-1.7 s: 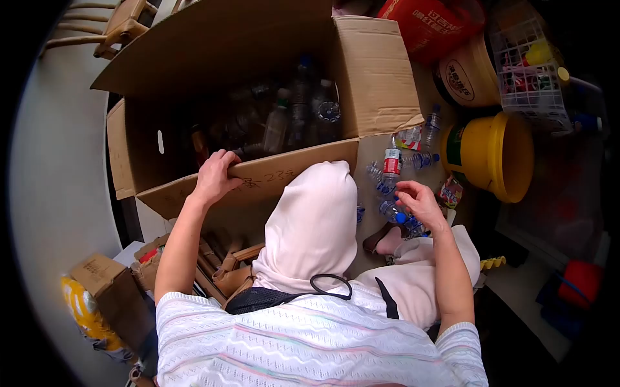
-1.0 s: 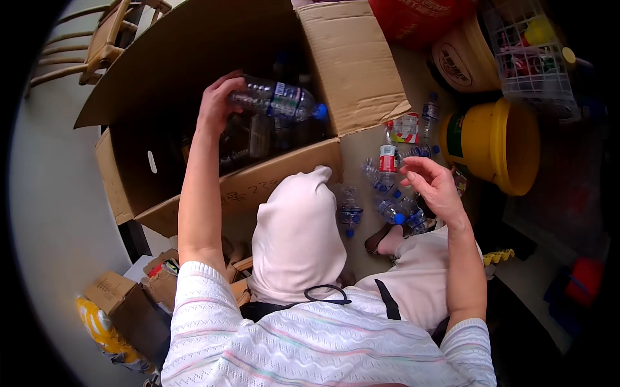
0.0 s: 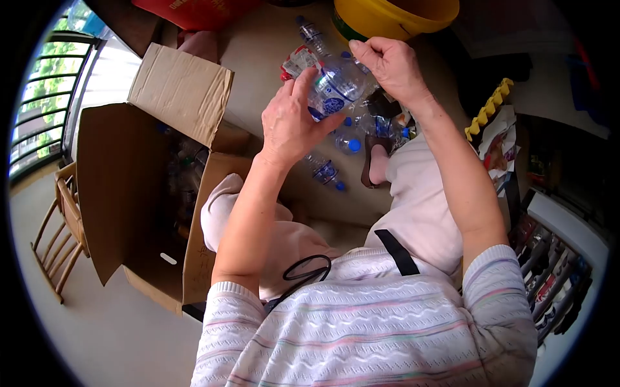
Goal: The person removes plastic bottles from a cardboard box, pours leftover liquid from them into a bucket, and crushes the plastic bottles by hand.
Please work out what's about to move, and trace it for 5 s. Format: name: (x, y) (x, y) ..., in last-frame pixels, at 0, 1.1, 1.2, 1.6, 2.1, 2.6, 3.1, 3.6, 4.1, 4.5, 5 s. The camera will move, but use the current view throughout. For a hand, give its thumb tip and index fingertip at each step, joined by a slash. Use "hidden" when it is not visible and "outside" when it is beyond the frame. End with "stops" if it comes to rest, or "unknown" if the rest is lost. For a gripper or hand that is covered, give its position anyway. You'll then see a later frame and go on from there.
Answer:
clear plastic bottle with dark blue label: (338, 89) (308, 90) (310, 90) (297, 76) (306, 69) (315, 88) (343, 119) (341, 121) (325, 117) (330, 69) (319, 67)
blue bottle cap: hidden hidden hidden hidden hidden hidden (360, 56) (358, 63) (356, 69) (371, 58) (340, 61)
left hand: (341, 117)/(311, 69) (281, 74)/(293, 75) (286, 71)/(293, 72) (275, 62)/(280, 61) (252, 72)/(271, 72) (284, 68)/(296, 74) (321, 87)/(328, 102) (322, 90)/(325, 106) (318, 100)/(308, 101) (280, 78)/(258, 58) (243, 75)/(235, 65)
right hand: (351, 45)/(361, 57) (299, 67)/(290, 69) (301, 64)/(291, 63) (299, 92)/(294, 91) (289, 95)/(292, 92) (304, 76)/(298, 77) (353, 25)/(333, 43) (335, 48)/(320, 59) (348, 67)/(341, 64) (357, 52)/(363, 54) (343, 92)/(343, 83)

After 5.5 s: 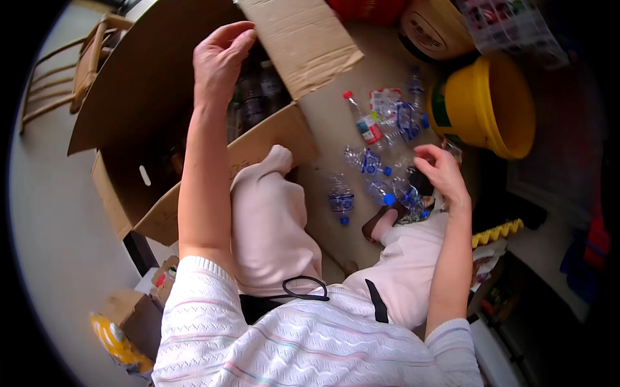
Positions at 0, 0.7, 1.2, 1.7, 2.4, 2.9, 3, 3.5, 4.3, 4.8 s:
clear plastic bottle with dark blue label: hidden (258, 107) (405, 103) (452, 129) (446, 139) (459, 92) (457, 89) (408, 115) (291, 132) (295, 131)
left hand: (257, 35)/(257, 28) (247, 78)/(253, 83) (406, 71)/(416, 84) (446, 138)/(420, 104) (444, 127)/(428, 121) (439, 112)/(423, 92) (441, 116)/(422, 90) (298, 65)/(292, 73) (249, 143)/(254, 139) (241, 138)/(242, 139)
right hand: (417, 160)/(418, 152) (400, 154)/(401, 144) (410, 149)/(450, 103) (474, 155)/(473, 130) (457, 126)/(448, 114) (452, 104)/(439, 97) (446, 103)/(433, 96) (410, 108)/(401, 119) (269, 123)/(284, 116) (270, 121)/(284, 113)

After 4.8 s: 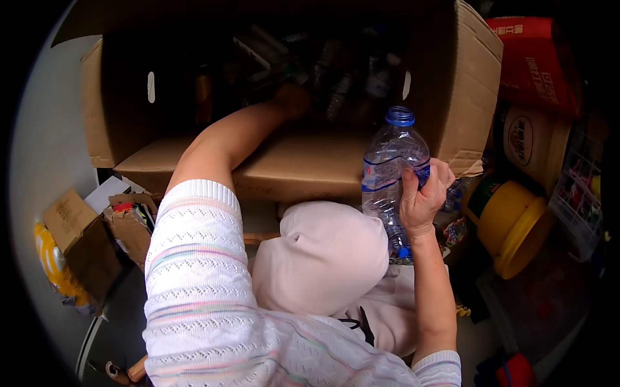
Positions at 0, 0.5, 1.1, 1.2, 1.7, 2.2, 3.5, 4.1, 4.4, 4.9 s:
clear plastic bottle with dark blue label: (394, 174) (389, 180) (373, 145) (374, 134) (433, 225) (423, 235) (449, 205) stops
clear bottle with white cap and light blue label: (378, 79) (378, 79) hidden hidden hidden hidden hidden hidden (387, 77) (519, 334)
blue bottle cap: hidden hidden (357, 62) (371, 64) (456, 166) (430, 176) hidden (443, 184) stops
left hand: (300, 106)/(299, 106) (319, 113)/(317, 110) (378, 88)/(367, 88) (403, 105)/(396, 97) (507, 301)/(511, 286) (496, 289)/(503, 266) (538, 161)/(535, 135) (372, 54)/(352, 52) (377, 37)/(362, 41) (551, 243)/(544, 221)
right hand: (399, 167)/(415, 166) (398, 169)/(415, 165) (401, 163)/(415, 161) (416, 170)/(425, 166) (477, 314)/(477, 309) (483, 301)/(476, 301) (461, 269)/(473, 252) (445, 263)/(454, 245) (445, 263)/(453, 247) (486, 300)/(503, 259)

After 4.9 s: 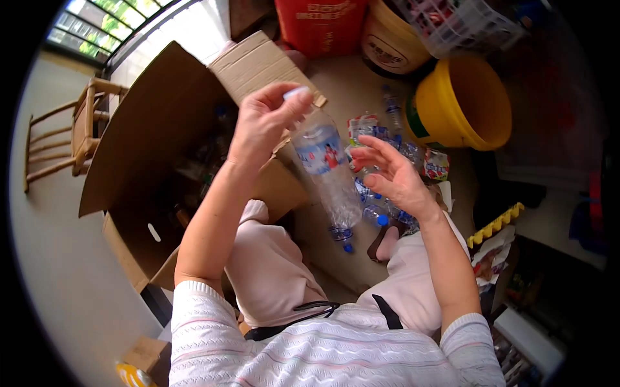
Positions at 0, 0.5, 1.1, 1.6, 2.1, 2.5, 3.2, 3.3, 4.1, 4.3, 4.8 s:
clear bottle with white cap and light blue label: (324, 163) (372, 166) (385, 158) (385, 192) (384, 191) (383, 168) (369, 101) stops
capless clear bottle with blue label: hidden hidden hidden hidden hidden hidden (231, 165) (231, 165) (260, 165) (246, 169) (315, 145)
left hand: (302, 93)/(304, 91) (407, 191)/(390, 154) (383, 194)/(383, 148) (410, 196)/(407, 206) (398, 200)/(395, 200) (374, 189)/(381, 157) (223, 95)/(217, 85) (213, 104)/(210, 98) (259, 153)/(247, 151) (245, 151)/(246, 154) (315, 143)/(315, 124)
right hand: (364, 180)/(362, 140) (424, 144)/(422, 128) (447, 134)/(442, 156) (467, 162)/(457, 149) (451, 164)/(448, 172) (432, 150)/(433, 161) (323, 187)/(313, 164) (299, 197)/(281, 171) (295, 198)/(275, 168) (295, 198)/(276, 169) (343, 143)/(329, 132)

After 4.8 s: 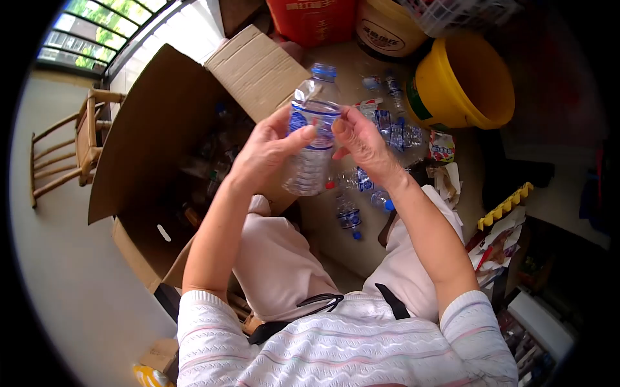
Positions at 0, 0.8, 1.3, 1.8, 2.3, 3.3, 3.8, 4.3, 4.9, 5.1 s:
capless clear bottle with blue label: (313, 131) (366, 150) (385, 134) (388, 139) (389, 136) (389, 136) (389, 136) hidden hidden hidden
clear plastic bottle with dark blue label: (227, 122) (227, 122) (227, 122) (227, 122) (227, 122) (237, 116) (200, 132) (402, 140) (404, 135) (409, 140)
blue bottle cap: (220, 108) (220, 108) (220, 108) (220, 108) (220, 108) (194, 113) (174, 119) (415, 105) (446, 109) (451, 127)
left hand: (309, 126)/(310, 109) (370, 130)/(370, 136) (380, 138)/(371, 142) (334, 96)/(329, 94) (297, 80)/(294, 72) (229, 108)/(228, 94) (188, 118)/(178, 109) (401, 147)/(384, 95) (385, 160)/(379, 130) (390, 163)/(385, 138)
right hand: (338, 124)/(325, 115) (370, 112)/(375, 114) (391, 101)/(408, 101) (400, 119)/(417, 104) (296, 171)/(284, 152) (248, 160)/(261, 163) (244, 164)/(256, 162) (384, 153)/(388, 126) (446, 111)/(441, 114) (451, 116)/(444, 124)

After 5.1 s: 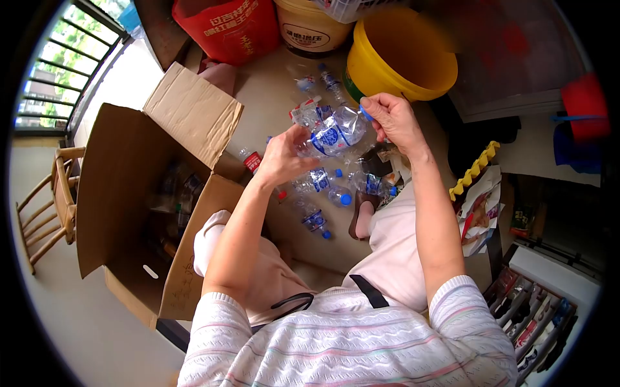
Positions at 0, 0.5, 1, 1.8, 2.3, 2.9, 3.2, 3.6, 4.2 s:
clear plastic bottle with dark blue label: (332, 135) (329, 156) (311, 151) (401, 57) (412, 62) (353, 70) (334, 111) (305, 130) (327, 175)
blue bottle cap: (366, 111) (368, 119) (372, 106) (350, 133) (344, 126) (373, 107) (363, 106) (356, 111) (346, 118)
left hand: (317, 163)/(309, 140) (314, 165)/(318, 158) (289, 150)/(310, 146) (406, 58)/(387, 42) (408, 68)/(399, 46) (341, 74)/(344, 79) (321, 122)/(327, 121) (302, 120)/(302, 116) (335, 153)/(336, 153)
right hand: (363, 100)/(363, 110) (363, 113)/(367, 120) (381, 117)/(373, 104) (366, 141)/(360, 132) (363, 134)/(354, 126) (378, 93)/(368, 98) (353, 101)/(343, 107) (308, 124)/(302, 125) (349, 97)/(333, 113)

